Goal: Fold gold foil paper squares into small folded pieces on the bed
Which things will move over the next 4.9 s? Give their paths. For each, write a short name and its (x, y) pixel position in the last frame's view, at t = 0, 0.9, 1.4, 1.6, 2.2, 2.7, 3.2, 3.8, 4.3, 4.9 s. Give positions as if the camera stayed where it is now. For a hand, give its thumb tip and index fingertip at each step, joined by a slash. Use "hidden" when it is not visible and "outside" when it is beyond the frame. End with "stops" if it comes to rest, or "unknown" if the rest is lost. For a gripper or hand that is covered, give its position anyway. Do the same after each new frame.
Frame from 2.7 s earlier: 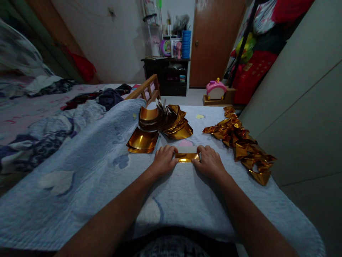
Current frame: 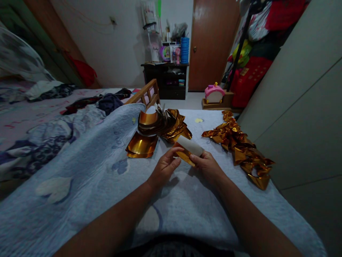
gold foil paper square with white backing: (189, 150) (180, 157) (177, 154) (177, 154) (180, 152) (181, 151) (182, 152) (183, 152) (184, 153) (183, 157)
left hand: (180, 157)/(182, 149) (179, 155)/(179, 148) (182, 158)/(181, 155) (183, 159)/(181, 155) (184, 160)/(180, 154) (184, 159)/(181, 154) (186, 160)/(180, 154) (185, 161)/(180, 154) (185, 162)/(182, 155) (183, 165)/(187, 158)
right hand: (188, 156)/(185, 150) (185, 169)/(180, 162) (185, 166)/(182, 165) (184, 167)/(184, 165) (184, 161)/(188, 163) (184, 159)/(189, 161) (183, 160)/(189, 148) (184, 160)/(190, 144) (188, 161)/(190, 147) (187, 163)/(186, 165)

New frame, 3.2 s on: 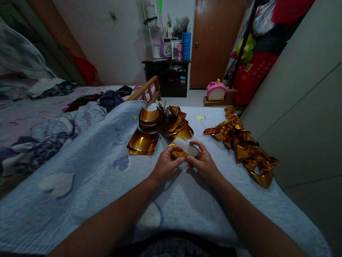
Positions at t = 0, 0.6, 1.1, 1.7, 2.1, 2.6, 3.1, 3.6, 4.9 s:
gold foil paper square with white backing: (183, 149) (184, 149) (185, 150) (184, 154) (182, 156) (182, 158) (184, 158) (185, 154) (189, 151)
left hand: (187, 157)/(182, 151) (187, 158)/(181, 151) (186, 159)/(184, 152) (184, 162)/(188, 155) (182, 162)/(183, 150) (180, 162)/(183, 149) (179, 163)/(183, 149) (180, 162)/(180, 138) (180, 163)/(184, 145)
right hand: (185, 157)/(190, 145) (186, 158)/(191, 141) (189, 158)/(192, 145) (189, 161)/(187, 162) (188, 160)/(187, 161) (184, 161)/(187, 158) (189, 163)/(192, 154) (189, 164)/(190, 149) (193, 153)/(199, 141)

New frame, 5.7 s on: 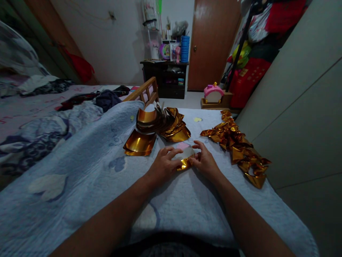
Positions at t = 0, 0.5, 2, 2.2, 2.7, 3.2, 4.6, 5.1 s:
left hand: (180, 165)/(183, 166) (185, 173)/(186, 173) (177, 170)/(178, 172) (178, 170)/(178, 172) (178, 170)/(177, 171) (179, 172)/(177, 172) (181, 173)/(181, 173) (182, 171)/(180, 174)
right hand: (191, 159)/(192, 142) (192, 159)/(189, 159) (184, 171)/(183, 173) (184, 171)/(182, 173) (184, 169)/(184, 173) (184, 168)/(184, 172) (185, 171)/(183, 173) (186, 171)/(183, 172)

